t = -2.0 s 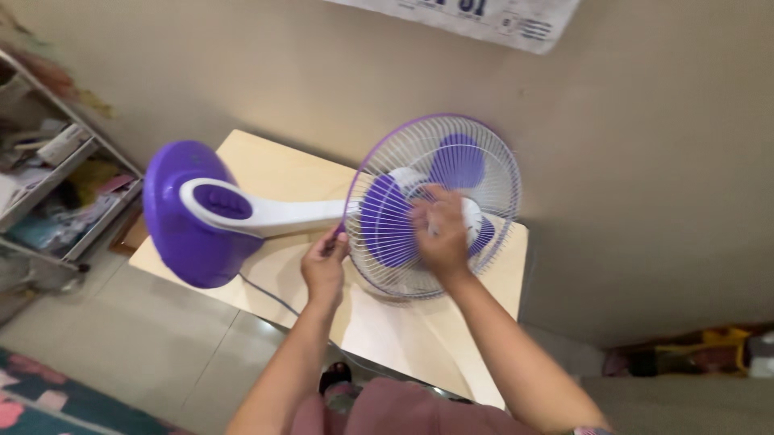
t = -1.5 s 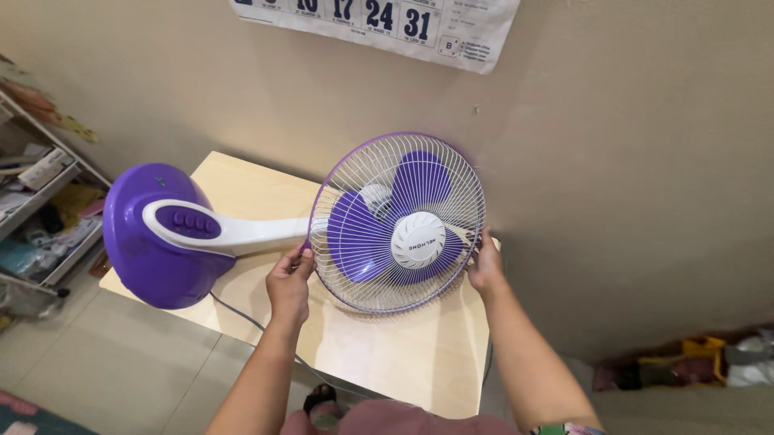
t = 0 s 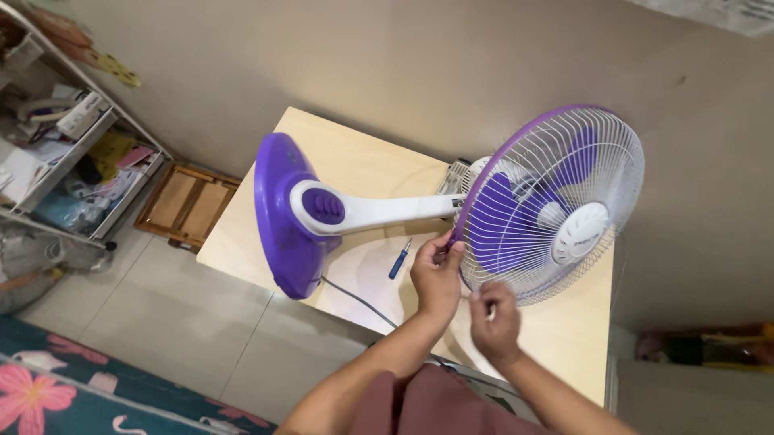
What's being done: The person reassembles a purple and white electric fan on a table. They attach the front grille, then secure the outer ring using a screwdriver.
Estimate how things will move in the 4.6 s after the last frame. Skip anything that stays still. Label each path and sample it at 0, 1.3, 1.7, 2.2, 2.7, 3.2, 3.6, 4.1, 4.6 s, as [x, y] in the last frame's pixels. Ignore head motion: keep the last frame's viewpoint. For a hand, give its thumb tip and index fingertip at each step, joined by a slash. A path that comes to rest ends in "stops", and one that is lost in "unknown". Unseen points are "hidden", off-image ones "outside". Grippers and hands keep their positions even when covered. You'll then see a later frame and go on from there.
white wire fan grille with purple ring: [551, 203] [548, 205] [546, 202] [545, 208] [544, 215] stops
right hand: [464, 296]/[474, 291] [487, 244]/[477, 230] [456, 226]/[449, 223] [449, 230]/[446, 224] [445, 236]/[442, 231] [449, 243]/[449, 233] [458, 243]/[449, 235] [454, 240]/[447, 236] [451, 235]/[451, 231]

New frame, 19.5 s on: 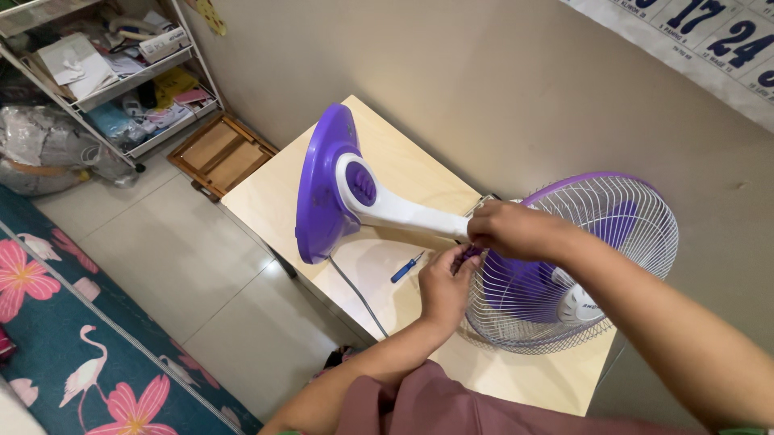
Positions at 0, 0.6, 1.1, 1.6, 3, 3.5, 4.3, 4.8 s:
white wire fan grille with purple ring: [572, 262] [573, 261] [574, 263] [571, 262] [579, 252] [585, 252] [575, 243] [572, 243]
small blue screwdriver: [406, 268] [406, 268] [406, 268] [406, 268] [406, 268] [446, 242] [519, 194] [515, 191]
left hand: [477, 258]/[468, 248] [479, 258]/[470, 248] [478, 259]/[471, 248] [476, 259]/[469, 246] [486, 248]/[480, 240] [488, 243]/[481, 236] stops
right hand: [479, 243]/[476, 238] [480, 241]/[474, 233] [477, 246]/[477, 239] [471, 247]/[477, 240] [448, 346]/[445, 342] [410, 296]/[403, 279] [513, 197]/[527, 170] [509, 193]/[522, 167]

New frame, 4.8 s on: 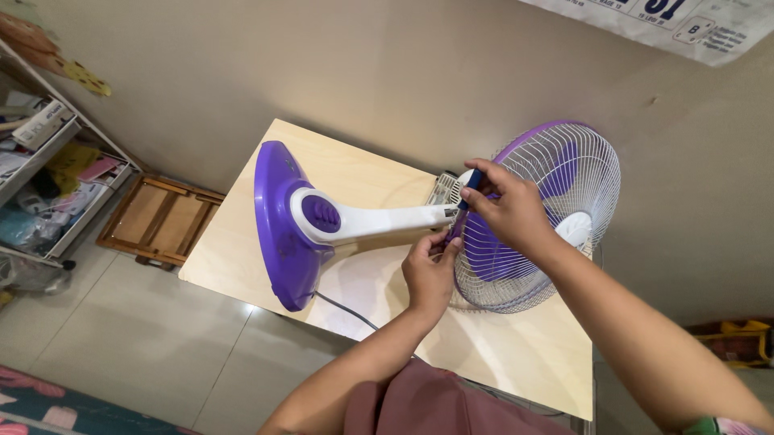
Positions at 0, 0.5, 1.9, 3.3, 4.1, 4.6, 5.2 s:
small blue screwdriver: [469, 191] [467, 190] [461, 194] [460, 202] [455, 199] stops
right hand: [465, 193]/[468, 163] [462, 192]/[463, 161] [451, 181]/[473, 185] [463, 189]/[452, 181] [449, 186]/[443, 184] [444, 176]/[427, 170] [441, 186]/[432, 187]

